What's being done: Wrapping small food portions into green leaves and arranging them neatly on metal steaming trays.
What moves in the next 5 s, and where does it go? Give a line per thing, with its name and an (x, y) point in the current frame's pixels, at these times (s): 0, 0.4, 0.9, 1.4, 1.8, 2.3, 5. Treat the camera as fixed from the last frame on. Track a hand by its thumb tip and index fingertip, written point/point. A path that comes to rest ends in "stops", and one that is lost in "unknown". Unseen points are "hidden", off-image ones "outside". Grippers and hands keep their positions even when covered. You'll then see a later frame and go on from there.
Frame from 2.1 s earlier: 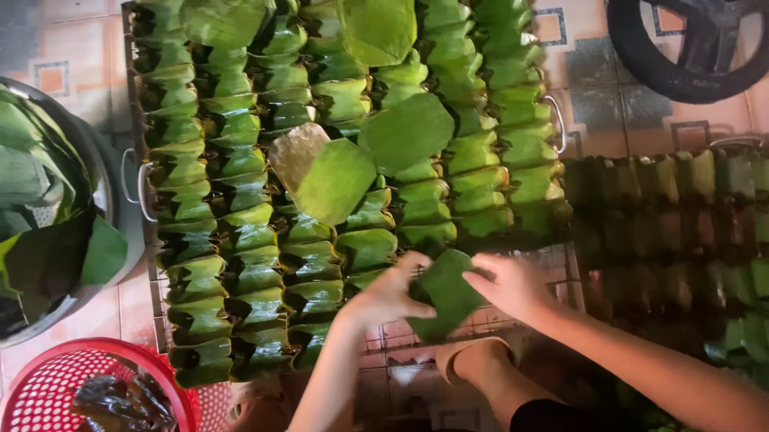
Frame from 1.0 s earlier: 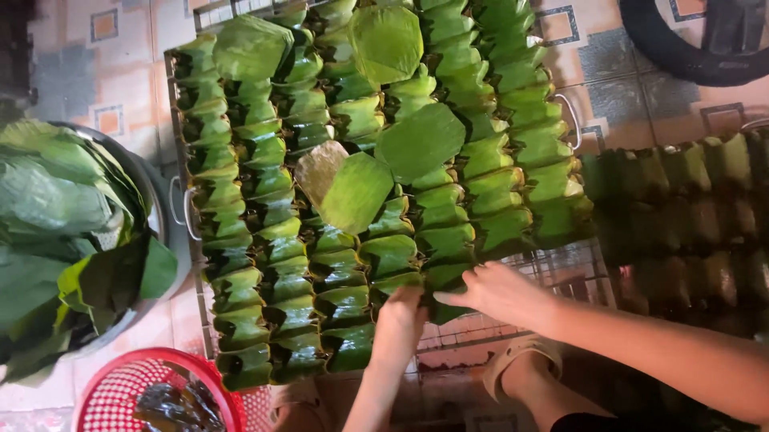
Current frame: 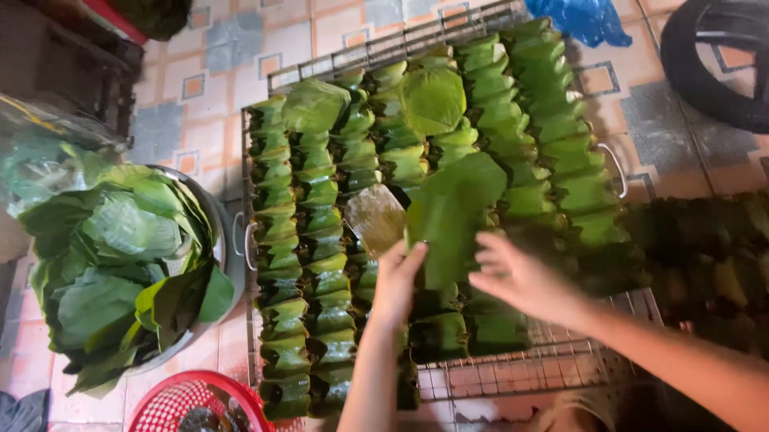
light green leaf piece: (442, 238) (499, 257) (512, 271) (553, 324) (531, 303) (539, 312) (543, 306)
left hand: (425, 245)/(432, 243) (389, 229)/(350, 223) (463, 261)/(490, 248) (530, 346)/(534, 318) (571, 322)/(570, 297) (491, 324)/(499, 309) (548, 196)/(555, 160)
right hand: (475, 277)/(478, 242) (513, 264)/(544, 282) (513, 270)/(543, 289) (567, 310)/(577, 307) (569, 316)/(571, 313) (574, 326)/(560, 313) unknown

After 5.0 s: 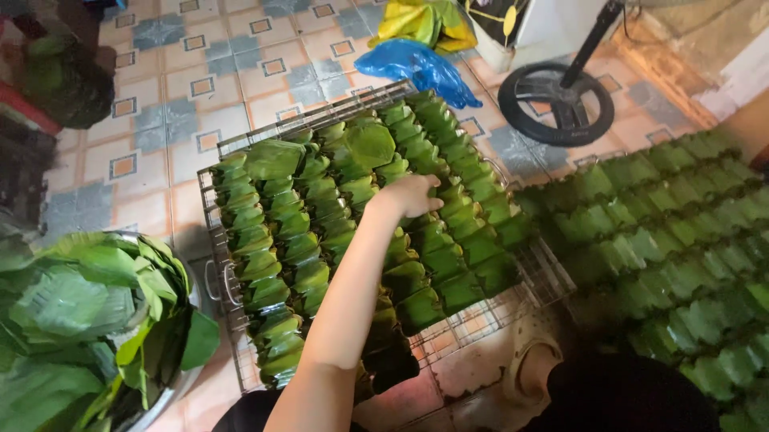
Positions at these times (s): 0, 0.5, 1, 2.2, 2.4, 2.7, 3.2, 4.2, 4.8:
stack of brown leaves: hidden hidden hidden outside outside outside (437, 221) (422, 185) (422, 185)
olive brown leaf piece: hidden hidden hidden hidden hidden hidden hidden (428, 209) (437, 260)
left hand: (441, 206)/(439, 182) (425, 209)/(420, 189) (456, 209)/(452, 186) unknown

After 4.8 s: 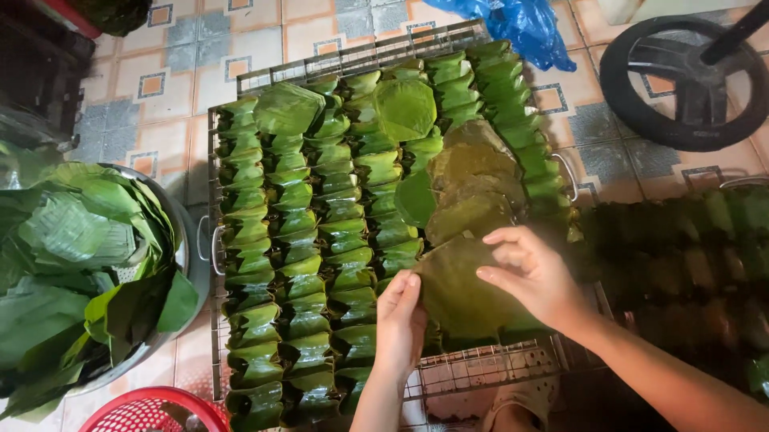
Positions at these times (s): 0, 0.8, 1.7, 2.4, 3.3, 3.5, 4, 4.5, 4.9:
dark green leaf piece: (416, 198) (416, 198) (410, 181) (398, 265) (403, 289) (426, 300) (563, 291) (560, 289) (569, 293)
olive brown leaf piece: (469, 286) (444, 285) (356, 297) (321, 313) (416, 345) hidden hidden hidden hidden
left hand: (414, 277)/(430, 269) (420, 291)/(424, 281) (359, 299)/(349, 285) (323, 311)/(315, 299) (369, 295)/(402, 285) (413, 303)/(426, 291) (540, 313)/(536, 282) (590, 296)/(588, 284) (531, 314)/(531, 293)
right hand: (483, 277)/(484, 246) (468, 279)/(463, 284) (416, 209)/(418, 207) (400, 260)/(409, 243) (431, 326)/(431, 321) (456, 362)/(455, 350) (586, 297)/(593, 298) (601, 297)/(602, 293) (593, 301)/(555, 298)

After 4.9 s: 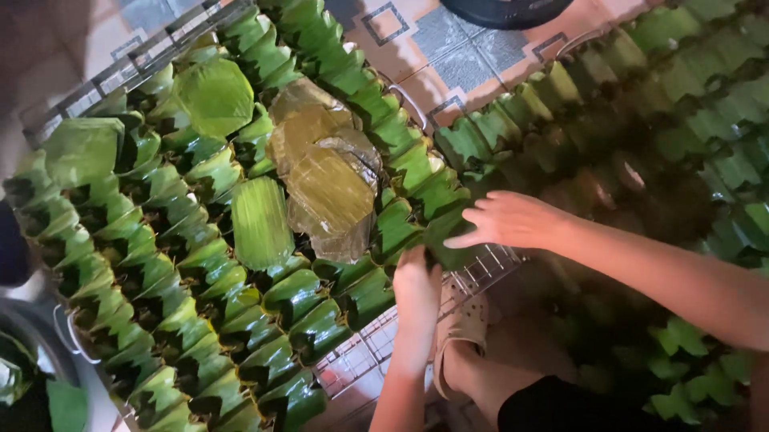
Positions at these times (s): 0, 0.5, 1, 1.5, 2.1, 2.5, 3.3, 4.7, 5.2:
dark green leaf piece: (451, 236) (435, 233) (463, 234) (405, 267) stops
light green oblong leaf piece: (261, 222) (261, 222) (261, 222) (261, 222) (261, 222) (261, 222) (261, 222) (329, 354) (328, 364)
glossy brown leaf piece: (330, 192) (330, 192) (343, 191) (324, 188) (417, 176) (402, 157) (315, 205) (304, 172) (304, 172)
dark brown leaf piece: hidden hidden hidden hidden (344, 214) (338, 213) (268, 303) hidden hidden
left hand: (433, 266)/(425, 246) (430, 248)/(430, 251) (325, 189)/(282, 173) (311, 200)/(287, 197) (331, 203)/(293, 179) (328, 208)/(318, 196) (247, 313)/(252, 287) (333, 345)/(327, 314) (316, 377)/(293, 353)
right hand: (482, 230)/(449, 240) (471, 235)/(439, 239) (485, 238)/(454, 238) (391, 221)/(380, 207) (426, 181)/(419, 161) (410, 171)/(411, 134) (332, 198)/(330, 171) (323, 328)/(308, 307) (355, 339)/(360, 331)

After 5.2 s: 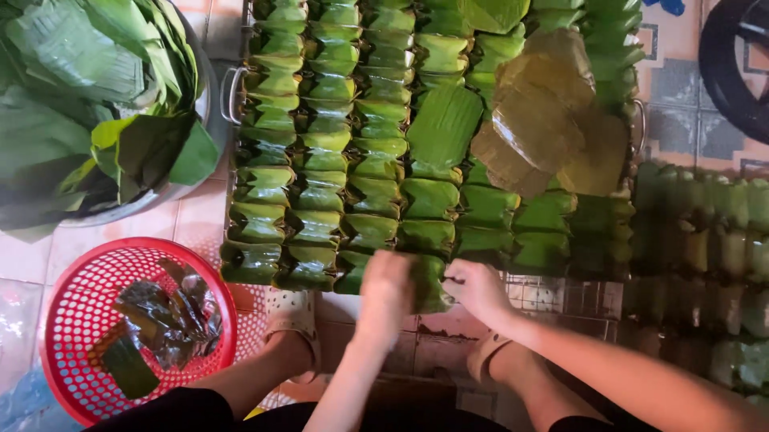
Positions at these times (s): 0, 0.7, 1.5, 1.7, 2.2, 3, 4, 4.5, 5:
light green oblong leaf piece: (425, 283) (410, 279) (424, 289) (440, 295) (441, 286) stops
glossy brown leaf piece: (537, 118) (537, 118) (537, 118) (535, 110) (538, 123) (410, 220) (403, 202) (469, 245) hidden
ribbed green leaf piece: (443, 126) (443, 126) (443, 126) (443, 126) (443, 126) (447, 142) (447, 211) (510, 190) (530, 259)
left hand: (407, 285)/(411, 253) (381, 291)/(388, 266) (402, 285)/(403, 271) (430, 262)/(432, 251) (457, 228)/(459, 226) (409, 224)/(404, 210) (439, 231)/(440, 224) (484, 247)/(454, 203) (484, 247)/(512, 235)
right hand: (443, 281)/(449, 278) (448, 283)/(439, 275) (531, 168)/(558, 133) (528, 152)/(568, 116) (543, 145)/(570, 135) (463, 146)/(478, 110) (464, 244)/(470, 205) (524, 212)/(514, 204) (532, 274)/(528, 265)

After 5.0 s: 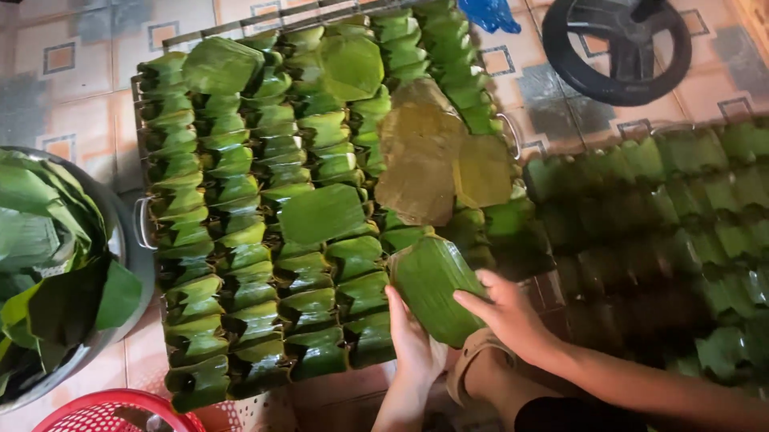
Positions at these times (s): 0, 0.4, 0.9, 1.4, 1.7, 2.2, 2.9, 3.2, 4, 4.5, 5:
ribbed green leaf piece: (437, 289) (454, 335) (402, 314) (421, 324) (412, 322) (440, 328) stops
yellow-brown leaf piece: (483, 170) (483, 170) (483, 170) (483, 170) (483, 170) (485, 160) (410, 282) (395, 296) (416, 302) (411, 319) (398, 293)
olive brown leaf piece: (417, 184) (417, 184) (417, 184) (417, 184) (417, 184) (417, 184) (417, 184) (417, 191) (404, 192) (376, 264) (358, 337)
left hand: (407, 289)/(429, 270) (443, 337)/(448, 316) (436, 337)/(432, 297) (419, 350)/(416, 312) (398, 341)/(397, 326) (404, 336)/(403, 333) (399, 289)/(397, 277) (390, 302)/(391, 292) (404, 259)/(383, 223) (357, 270)/(363, 252) (363, 336)/(358, 325)
right hand: (458, 297)/(454, 290) (455, 316)/(454, 294) (438, 315)/(441, 314) (448, 330)/(443, 324) (430, 327)/(413, 327) (460, 213)/(469, 183) (429, 201)/(434, 185) (428, 183)/(444, 156) (421, 198)/(409, 200) (428, 205)/(416, 207) (360, 211)/(357, 182)

